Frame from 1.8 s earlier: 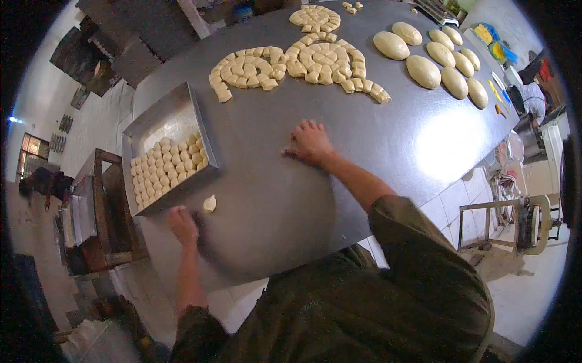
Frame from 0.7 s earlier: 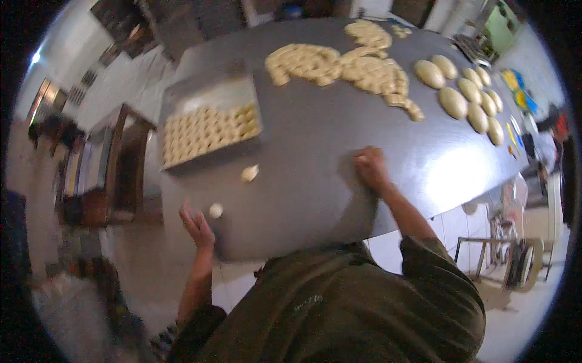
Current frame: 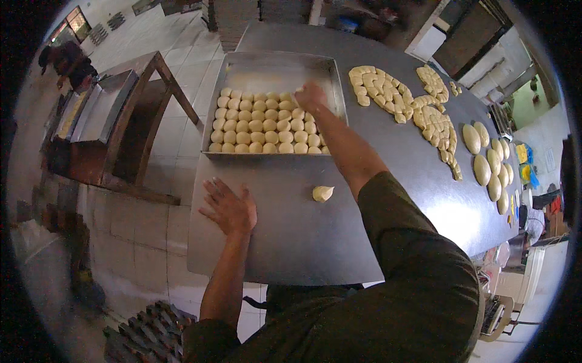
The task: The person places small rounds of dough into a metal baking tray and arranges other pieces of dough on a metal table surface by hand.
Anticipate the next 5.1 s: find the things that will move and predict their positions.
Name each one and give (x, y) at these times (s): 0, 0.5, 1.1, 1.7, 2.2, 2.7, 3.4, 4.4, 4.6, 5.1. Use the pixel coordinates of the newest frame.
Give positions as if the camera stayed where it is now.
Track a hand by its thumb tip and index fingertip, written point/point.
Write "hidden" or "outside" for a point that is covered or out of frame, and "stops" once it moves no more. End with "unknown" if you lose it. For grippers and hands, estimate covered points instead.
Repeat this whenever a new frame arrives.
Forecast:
teardrop-shaped dough piece: (322, 193) (357, 186) (403, 194) hidden hidden hidden (322, 218) hidden hidden hidden
left hand: (242, 188)/(213, 182) (228, 186)/(203, 180) (312, 207)/(307, 201) (341, 230)/(335, 223) (321, 218)/(317, 214) (330, 190)/(325, 188) (305, 205)/(294, 189) (259, 197)/(224, 191) (258, 193)/(226, 184) (246, 192)/(215, 183)
right hand: (291, 90)/(302, 87) (352, 186)/(351, 183) (401, 192)/(395, 194) (357, 218)/(361, 213) (367, 211)/(369, 205) (355, 180)/(359, 175) (360, 181)/(364, 179) (351, 95)/(365, 89) (385, 121)/(394, 117) (419, 136)/(423, 136)

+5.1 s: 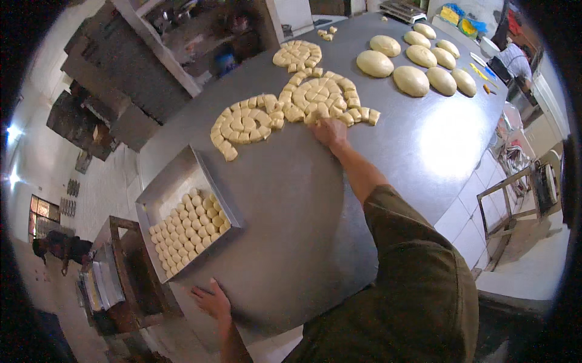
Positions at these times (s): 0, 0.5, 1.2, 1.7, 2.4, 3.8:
small dough piece: (312, 123) (249, 250) (248, 297) hidden hidden hidden
left hand: (211, 283)/(191, 288) (232, 257)/(235, 247) (248, 284)/(245, 283) (248, 263)/(247, 264) (245, 274)/(243, 277) (206, 280)/(187, 286)
right hand: (313, 123)/(320, 117) (266, 257)/(268, 252) (329, 222)/(328, 215) (317, 200)/(319, 192) (314, 205)/(316, 197) (202, 189)/(202, 177)

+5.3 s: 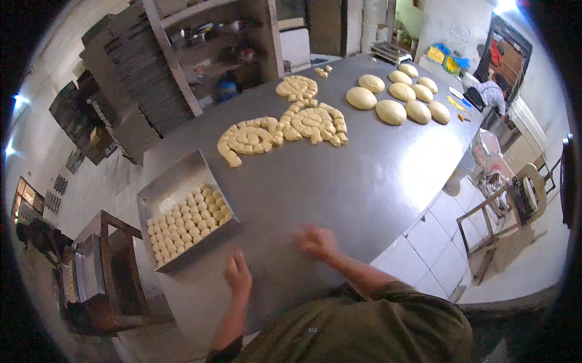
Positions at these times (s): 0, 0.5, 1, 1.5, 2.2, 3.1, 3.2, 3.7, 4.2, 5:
left hand: (247, 259)/(243, 260) (244, 292)/(237, 288) (229, 276)/(225, 281) (234, 281)/(230, 285) (229, 278)/(226, 281) (197, 272)/(174, 272) (197, 271)/(174, 271) (196, 274)/(175, 273) (198, 277)/(179, 281) (216, 271)/(224, 280)
right hand: (295, 249)/(298, 235) (323, 245)/(322, 237) (313, 203)/(314, 194) (314, 212)/(316, 207) (318, 209)/(317, 203) (201, 200)/(202, 195) (209, 182)/(206, 178) (239, 173)/(242, 164) (335, 137)/(345, 139) (283, 229)/(284, 228)

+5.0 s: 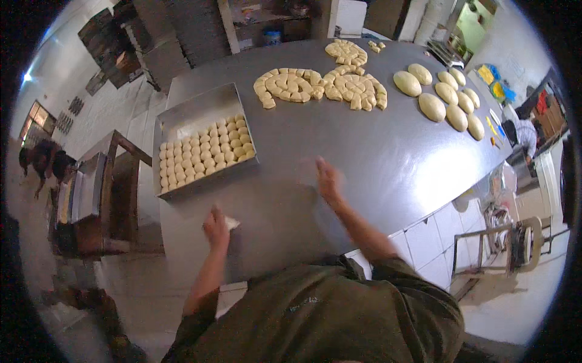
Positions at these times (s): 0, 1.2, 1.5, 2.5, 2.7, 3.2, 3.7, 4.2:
small dough ball: (231, 223) hidden hidden (219, 218) (219, 218) (166, 127) stops
small dough ball: hidden (329, 182) (330, 180) (333, 173) (291, 182) (173, 125) (165, 138) (165, 138)
left hand: (223, 208)/(227, 219) (222, 218)/(219, 219) (224, 217)/(220, 220) (179, 212)/(169, 207) (175, 208)/(159, 214) (184, 205)/(162, 211) (184, 208)/(164, 214) (174, 205)/(159, 208)
right hand: (304, 181)/(305, 181) (323, 179)/(326, 174) (317, 174)/(317, 166) (327, 170)/(328, 167) (282, 191)/(285, 182) (163, 134)/(169, 123) (136, 145)/(142, 138) (174, 84)/(180, 81)

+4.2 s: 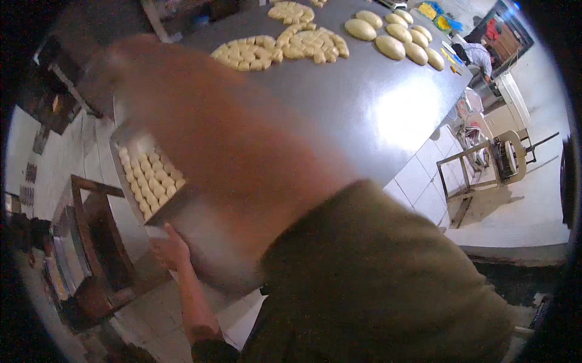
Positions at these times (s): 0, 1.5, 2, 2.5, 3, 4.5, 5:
left hand: (162, 231)/(147, 242) (239, 231)/(226, 227) (225, 208)/(222, 209) (220, 230)/(215, 232) (229, 233)/(225, 235) (174, 224)/(154, 237) (172, 235)/(153, 241)
right hand: (118, 91)/(123, 87) (317, 169)/(322, 157) (307, 157)/(312, 146) (318, 143)/(323, 134) (314, 138)/(315, 131) (116, 144)/(123, 131) (333, 73)/(337, 76)

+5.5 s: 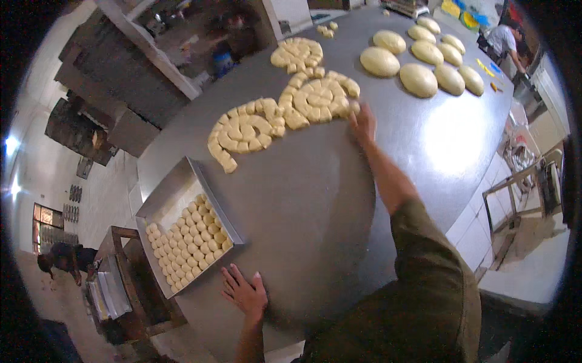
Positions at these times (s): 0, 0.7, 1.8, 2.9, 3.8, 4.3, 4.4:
small dough ball: (354, 107) (316, 295) (245, 323) (239, 306) (235, 298) (165, 212) (159, 220)
small dough ball: hidden hidden hidden hidden (256, 287) (170, 218) (166, 225)
left hand: (256, 277)/(230, 268) (245, 322)/(258, 310) (241, 316)/(238, 315) (232, 308)/(228, 308) (195, 296)/(179, 299) stops
right hand: (347, 113)/(354, 110) (307, 310)/(297, 296) (316, 247)/(316, 236) (332, 226)/(336, 220) (250, 294)/(252, 282) (160, 216)/(168, 204) (149, 222)/(164, 216)

